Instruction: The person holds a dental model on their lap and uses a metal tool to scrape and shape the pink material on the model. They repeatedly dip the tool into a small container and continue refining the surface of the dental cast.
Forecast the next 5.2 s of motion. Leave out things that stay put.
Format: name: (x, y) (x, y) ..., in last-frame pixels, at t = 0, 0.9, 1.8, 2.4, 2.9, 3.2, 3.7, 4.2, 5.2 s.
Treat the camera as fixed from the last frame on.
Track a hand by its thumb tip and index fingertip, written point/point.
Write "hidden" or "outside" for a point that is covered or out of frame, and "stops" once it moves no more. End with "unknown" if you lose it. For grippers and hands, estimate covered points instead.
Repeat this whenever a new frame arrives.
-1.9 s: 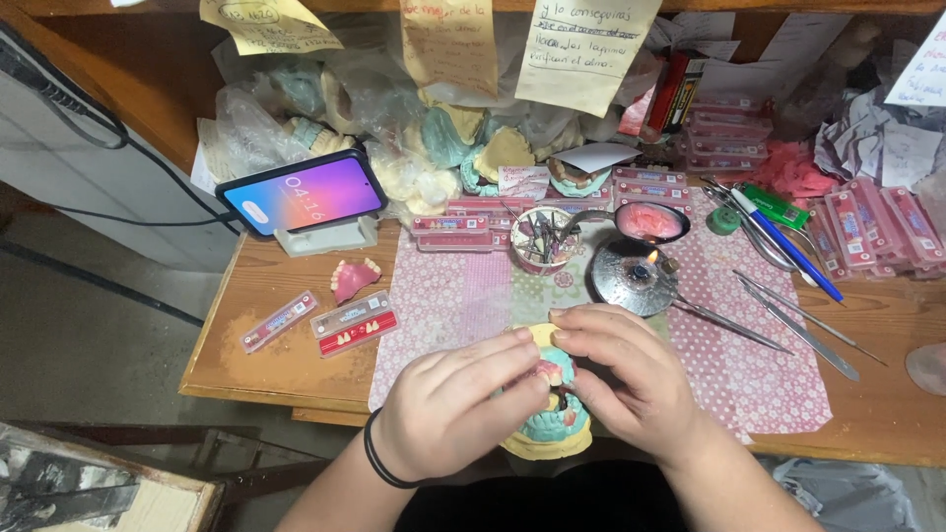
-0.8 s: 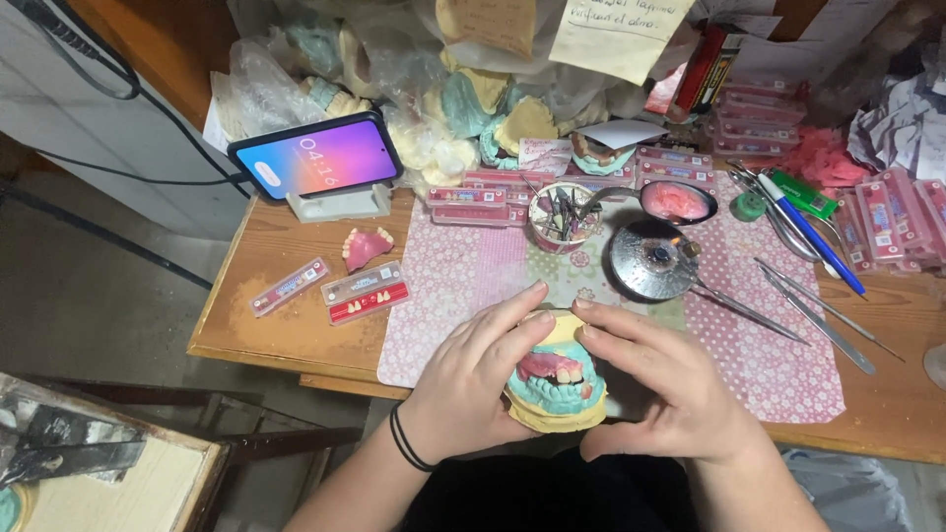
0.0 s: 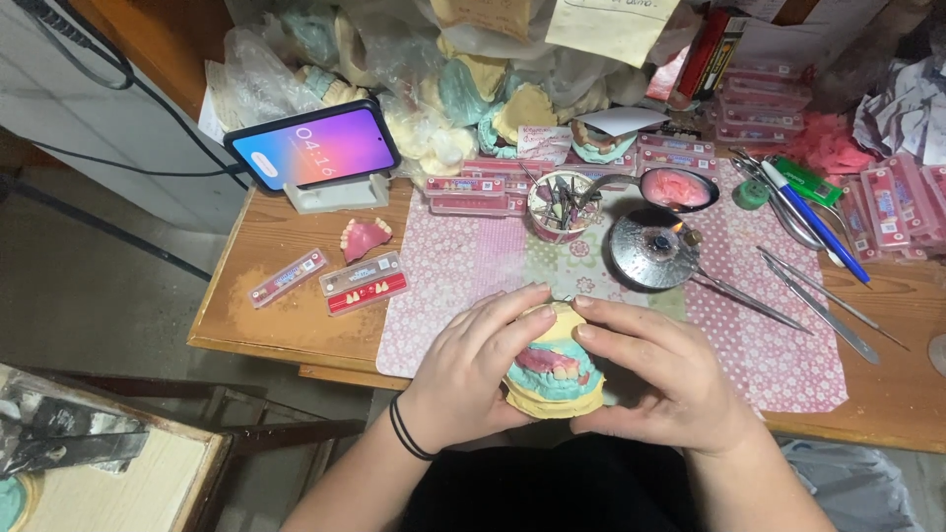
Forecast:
left hand: (564, 398)/(549, 316) (542, 360)/(558, 299) (547, 353)/(559, 305) stops
right hand: (574, 431)/(579, 333) (574, 422)/(582, 330) (564, 401)/(567, 383) stops

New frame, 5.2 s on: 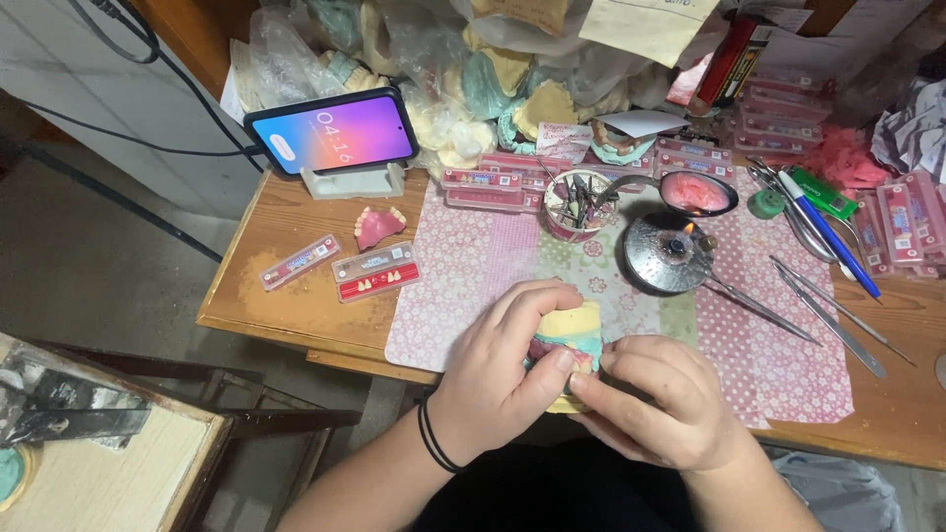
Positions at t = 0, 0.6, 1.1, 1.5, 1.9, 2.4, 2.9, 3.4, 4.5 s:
teal and yellow dental model on hinged articulator: (566, 352) (565, 354) (567, 360) (566, 363) (566, 363) (565, 365) (570, 343) (579, 340) (599, 337)
metal wax spatula: (763, 310) (763, 310) (763, 310) (763, 310) (763, 310) (767, 319) (775, 316) (861, 308) (821, 232)
left hand: (566, 349)/(573, 303) (552, 343)/(569, 303) (535, 346)/(559, 291) (520, 346)/(549, 286) (530, 360)/(569, 291) (548, 364)/(615, 303) (550, 305)/(593, 256) (579, 330)/(615, 256) (582, 323)/(608, 260)
right hand: (573, 398)/(579, 378) (574, 400)/(579, 382) (599, 444)/(664, 394) (665, 339)/(692, 334) (707, 329)/(729, 321) (760, 316)/(776, 317) (787, 334)/(776, 330) (779, 284)/(766, 265) (825, 236)/(788, 226)

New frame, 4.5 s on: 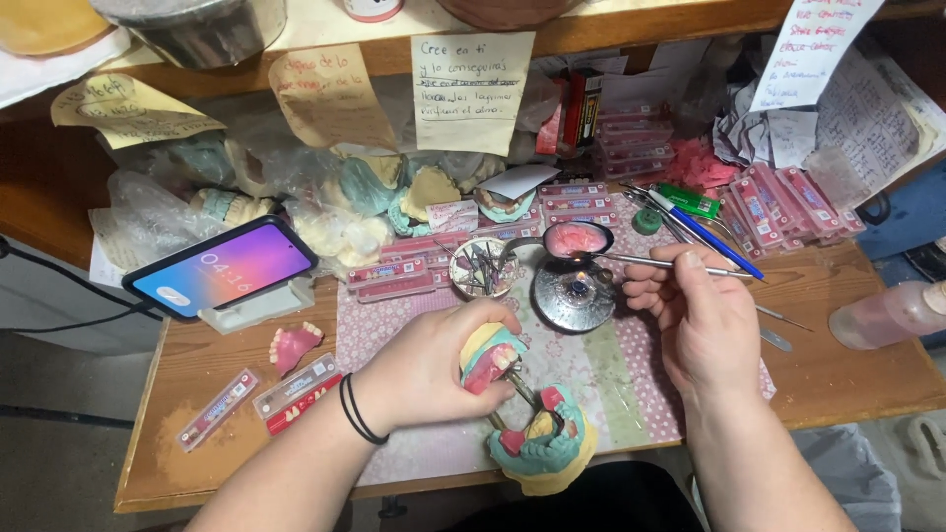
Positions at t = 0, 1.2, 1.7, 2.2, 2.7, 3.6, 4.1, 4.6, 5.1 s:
metal wax spatula: (673, 265) (576, 363) (556, 384) (669, 308) (653, 268) (567, 390) (585, 385) (584, 391) (543, 434)
right hand: (687, 254)/(657, 250) (638, 349)/(607, 348) (620, 378)/(593, 367) (708, 289)/(679, 286) (687, 249)/(657, 251) (628, 391)/(597, 374) (639, 383)/(609, 368) (636, 389)/(601, 371) (596, 431)/(560, 404)

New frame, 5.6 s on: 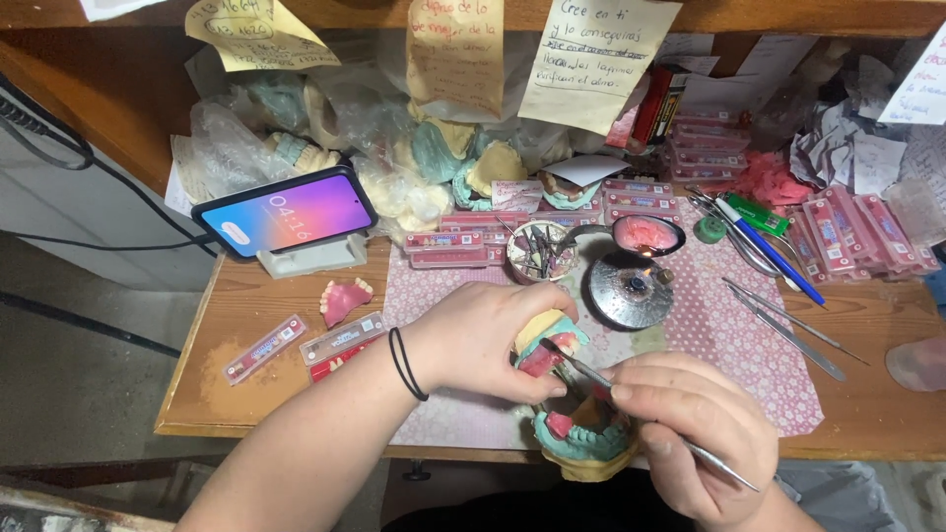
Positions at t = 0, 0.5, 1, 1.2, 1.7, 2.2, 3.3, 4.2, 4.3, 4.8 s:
metal wax spatula: (650, 415) (744, 273) (737, 271) (739, 304) (674, 391) (678, 401) (685, 400) (688, 396) (687, 399) (660, 395)
right hand: (656, 432)/(619, 396) (779, 264)/(741, 263) (768, 262)/(729, 260) (772, 294)/(728, 291) (690, 404)/(654, 382) (692, 417)/(657, 391) (706, 415)/(663, 390) (700, 410)/(661, 382) (699, 413)/(660, 385) (674, 415)/(632, 380)

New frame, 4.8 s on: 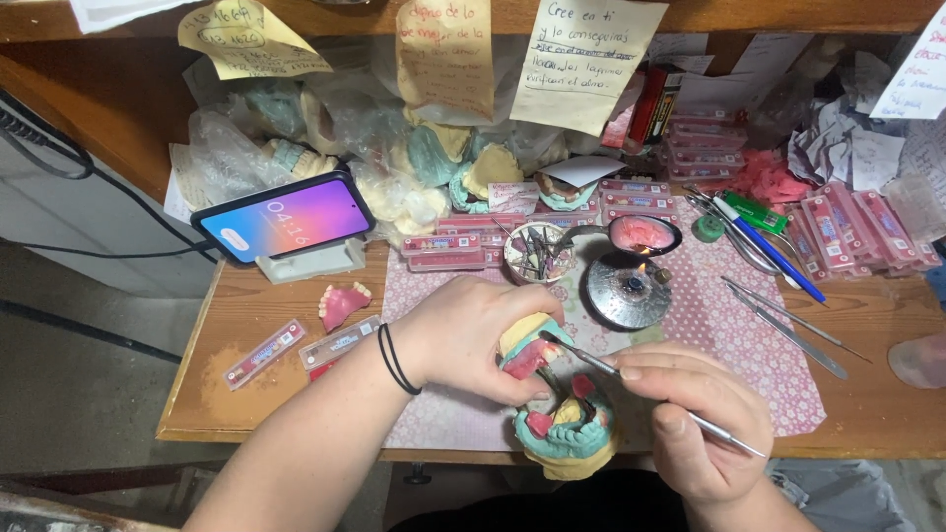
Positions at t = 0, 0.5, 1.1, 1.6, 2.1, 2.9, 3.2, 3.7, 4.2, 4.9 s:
metal wax spatula: (653, 393) (755, 273) (742, 268) (670, 370) (649, 384) (674, 403) (685, 391) (733, 308) (700, 316) (725, 332)
left hand: (541, 391)/(552, 323) (543, 394)/(551, 324) (547, 395)/(554, 327) (545, 394)/(553, 324) (544, 393)/(550, 323) (545, 393)/(551, 325) (548, 392)/(553, 323) (542, 387)/(563, 327) (544, 382)/(567, 315) (552, 370)/(563, 303)
right hand: (667, 413)/(626, 379) (783, 263)/(745, 258) (775, 260)/(739, 257) (693, 378)/(654, 365) (668, 396)/(630, 376) (679, 417)/(647, 390) (697, 403)/(666, 379) (766, 272)/(732, 300) (744, 256)/(719, 283) (730, 322)/(705, 304)

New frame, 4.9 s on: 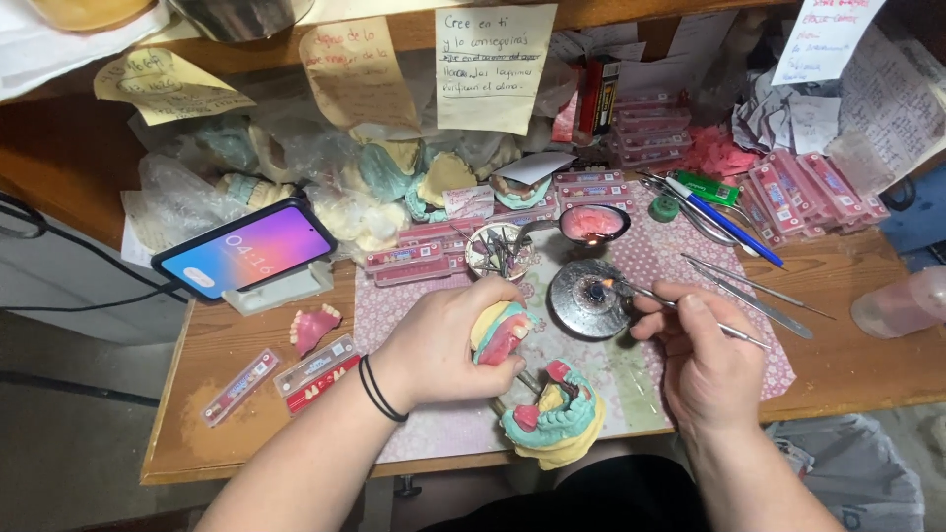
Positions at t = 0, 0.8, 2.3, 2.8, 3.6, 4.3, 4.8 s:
teal and yellow dental model on hinged articulator: (532, 387) (526, 398) (519, 396) (520, 397) (519, 397) (519, 398) (500, 410)
metal wax spatula: (683, 312) (679, 315) (612, 389) (605, 398) (587, 421) (584, 427) (560, 445)
round metal alcohol burner: (591, 300) (590, 301) (570, 301) stops
left hand: (516, 372)/(520, 304) (510, 351)/(511, 300) (510, 361)/(507, 302) (506, 360)/(504, 303) (504, 361)/(510, 298) (504, 365)/(511, 302) (479, 385)/(517, 347)
right hand: (686, 302)/(662, 287) (678, 302)/(656, 301) (574, 367)/(561, 363) (572, 376)/(560, 368) (562, 399)/(553, 390) (552, 413)/(568, 409) (568, 473)/(560, 439)

